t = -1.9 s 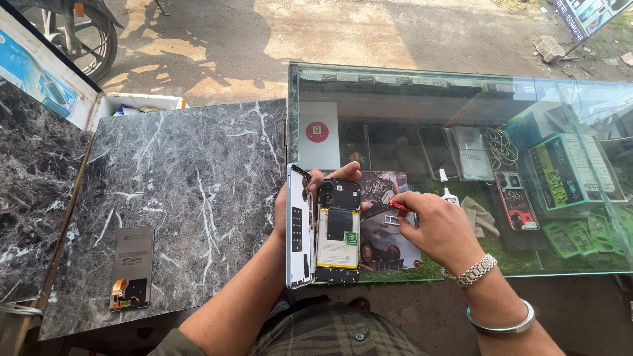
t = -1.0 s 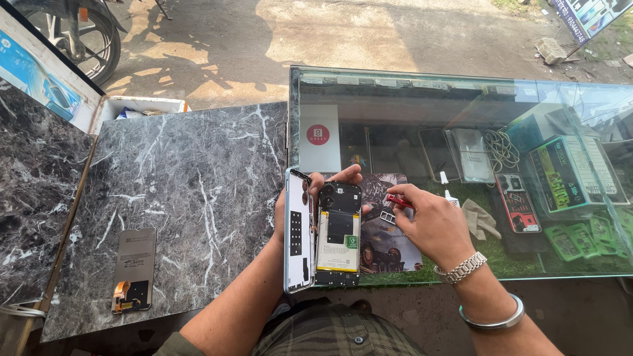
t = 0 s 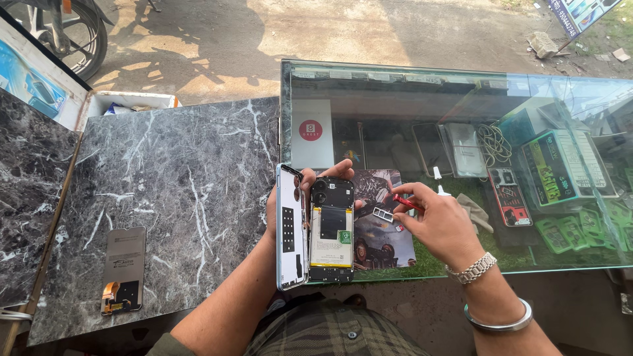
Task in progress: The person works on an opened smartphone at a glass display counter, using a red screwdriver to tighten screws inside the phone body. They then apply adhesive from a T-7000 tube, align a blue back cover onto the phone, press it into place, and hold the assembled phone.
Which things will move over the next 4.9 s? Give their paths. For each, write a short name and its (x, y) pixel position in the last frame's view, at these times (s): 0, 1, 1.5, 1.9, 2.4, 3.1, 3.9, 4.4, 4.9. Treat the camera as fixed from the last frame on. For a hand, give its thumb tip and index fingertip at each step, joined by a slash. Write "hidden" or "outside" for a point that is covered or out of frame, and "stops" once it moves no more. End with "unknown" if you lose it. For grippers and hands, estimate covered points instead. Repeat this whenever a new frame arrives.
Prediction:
red screwdriver: (407, 203) (390, 190) (343, 164) (341, 163) (341, 160) (354, 143) (352, 142) (349, 143) (324, 163)
right hand: (397, 215)/(395, 192) (374, 203)/(394, 171) (330, 173)/(349, 152) (330, 172)/(345, 152) (333, 171)/(341, 150) (349, 145)/(372, 108) (346, 144)/(370, 107) (342, 144)/(365, 109) (324, 161)/(331, 139)

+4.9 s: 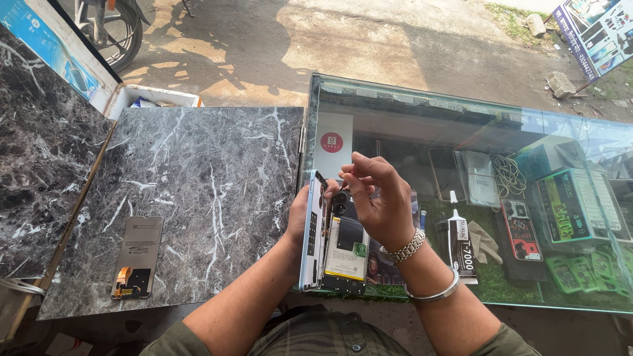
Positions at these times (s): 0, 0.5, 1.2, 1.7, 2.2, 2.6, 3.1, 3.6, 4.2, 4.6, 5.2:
smartphone body: (347, 244) (346, 243) (339, 246) (333, 241) (343, 236) (341, 237) (335, 230) (344, 231) (343, 238) stops
blue phone back cover: (313, 231) (312, 230) (303, 231) (296, 226) (302, 226) (300, 226) (296, 224) (305, 224) stops
red screwdriver: (348, 177) (353, 166) (347, 169) (346, 163) (407, 202) (425, 228) (419, 233) (446, 223) (422, 217) (436, 223) (436, 223)
small SIM card tray: (392, 236) (392, 236) (392, 236) (392, 236) (392, 236) (392, 236) (392, 236) (392, 236) (392, 236) (392, 236) (400, 213)
left hand: (321, 178)/(327, 195) (320, 183)/(322, 196) (311, 182)/(315, 197) (296, 180)/(304, 194) (313, 176)/(326, 198) (310, 181)/(322, 194) (306, 177)/(312, 189) (311, 181)/(320, 191) (317, 172)/(322, 197) (324, 176)/(327, 200) (326, 176)/(330, 197)
right hand: (348, 175)/(358, 155) (351, 167)/(360, 148) (348, 165)/(354, 150) (338, 172)/(351, 137) (397, 214)/(423, 182) (418, 239)/(437, 219) (412, 244)/(430, 230) (436, 242)/(446, 232) (426, 229)/(428, 219) (397, 241)/(401, 224) (402, 215)/(412, 208)

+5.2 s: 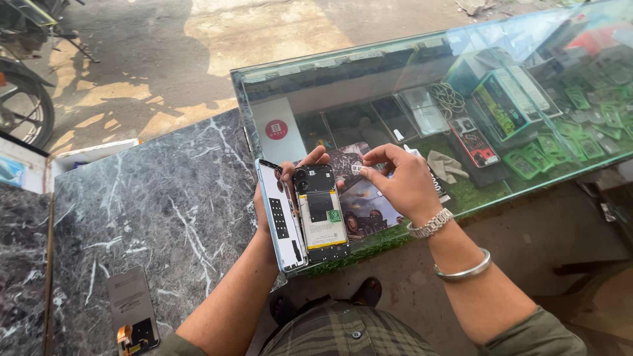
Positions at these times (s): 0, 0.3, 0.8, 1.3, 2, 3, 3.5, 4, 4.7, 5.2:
smartphone body: (320, 213) (319, 212) (318, 212) (318, 213) (323, 214) (310, 200) (306, 202) (303, 200) stops
blue phone back cover: (281, 216) (277, 218) (276, 222) (277, 220) (300, 208) (309, 200) (305, 201) (303, 200) stops
left hand: (278, 162)/(289, 180) (265, 174)/(281, 185) (262, 187)/(280, 183) (265, 171)/(282, 183) (276, 164)/(302, 148) (278, 166)/(296, 145) (277, 167)/(289, 148) (274, 165)/(284, 148) (268, 165)/(278, 147) (262, 166)/(274, 146)
right hand: (363, 171)/(369, 160) (364, 199)/(360, 204) (343, 208)/(325, 206) (335, 221)/(327, 210) (336, 223)/(328, 211) (333, 201)/(321, 192) (327, 201)/(315, 191) (331, 199)/(320, 180) (325, 217)/(318, 180) (328, 220)/(319, 180)

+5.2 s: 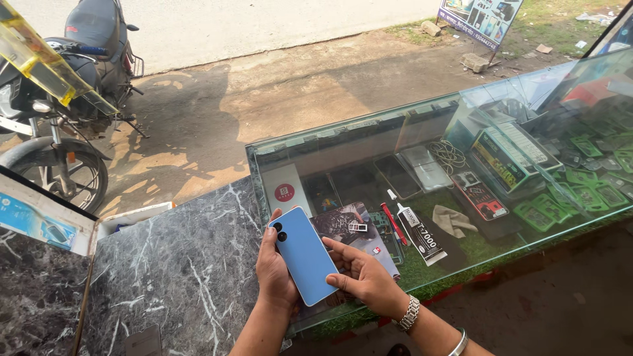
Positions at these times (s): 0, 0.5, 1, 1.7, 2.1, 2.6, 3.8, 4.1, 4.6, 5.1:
smartphone body: (305, 256) (298, 254) (296, 252) (299, 251) (303, 253) (317, 262) (314, 259) (313, 259) (311, 260) (317, 259)
blue phone back cover: (305, 256) (298, 254) (296, 252) (299, 251) (303, 253) (317, 262) (314, 259) (313, 259) (311, 260) (317, 259)
left hand: (269, 229)/(280, 210) (263, 231)/(271, 210) (259, 232)/(265, 211) (260, 228)/(271, 209) (267, 226)/(278, 206) (285, 224)/(300, 208) (279, 220)/(303, 215) (277, 221)/(301, 212) (276, 220)/(300, 213) (276, 220)/(299, 223)
right hand: (329, 280)/(322, 240) (325, 268)/(324, 252) (324, 270)/(322, 252) (327, 272)/(323, 252) (332, 258)/(330, 249) (318, 211)/(315, 221) (317, 212)/(312, 223) (320, 231)/(316, 237) stops

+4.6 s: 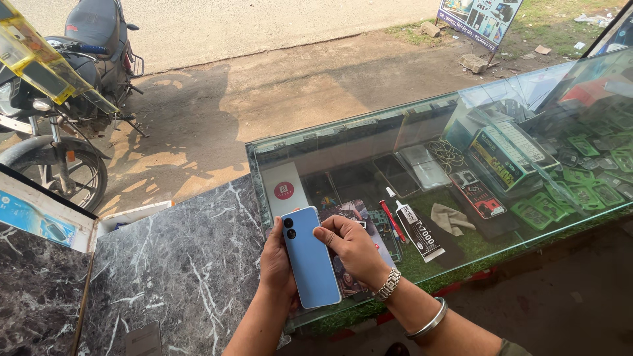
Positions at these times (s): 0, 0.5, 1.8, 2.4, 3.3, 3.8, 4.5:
smartphone body: (311, 258) (316, 258) (312, 238) (317, 237) (312, 235) (326, 233) (307, 236)
blue phone back cover: (311, 258) (316, 258) (312, 238) (317, 237) (312, 235) (326, 233) (314, 229)
left hand: (275, 219)/(299, 212) (275, 219)/(298, 222) (285, 224)/(306, 225) (287, 223)/(310, 225) (284, 222)/(305, 225) (295, 229)/(312, 218) (302, 231)/(302, 219)
right hand: (317, 232)/(315, 237) (319, 232)/(319, 237) (332, 240)/(325, 242) (339, 239)/(328, 237) (344, 265)/(339, 262) (351, 245)/(342, 230) (338, 241)/(329, 238)

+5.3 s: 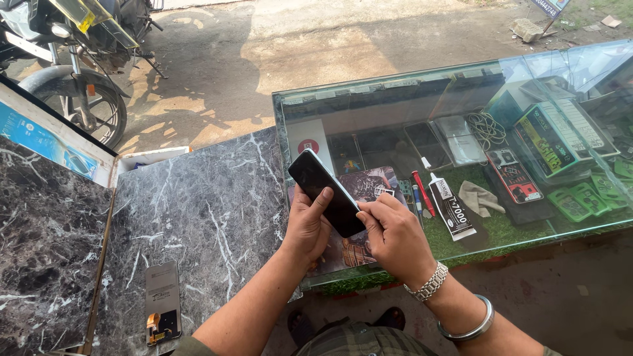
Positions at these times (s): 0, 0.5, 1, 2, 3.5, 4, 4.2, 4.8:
smartphone body: (329, 194) (330, 194) (332, 193) (344, 202) (376, 201) (350, 206) (346, 203) (359, 204)
blue phone back cover: (337, 187) (335, 182) (337, 180) hidden (376, 201) (356, 199) (344, 193) (358, 193)
left hand: (327, 190)/(320, 172) (320, 186)/(323, 173) (322, 185)/(324, 172) (331, 189)/(336, 173) (363, 215)/(365, 196) (319, 194)/(317, 178) (336, 204)/(337, 187) (353, 208)/(355, 182)
right hand: (362, 214)/(360, 207) (345, 190)/(344, 181) (346, 182)/(342, 177) (342, 158)/(334, 153) (398, 202)/(390, 185) (366, 226)/(374, 211) (365, 219)/(373, 185) (373, 199)/(373, 179)

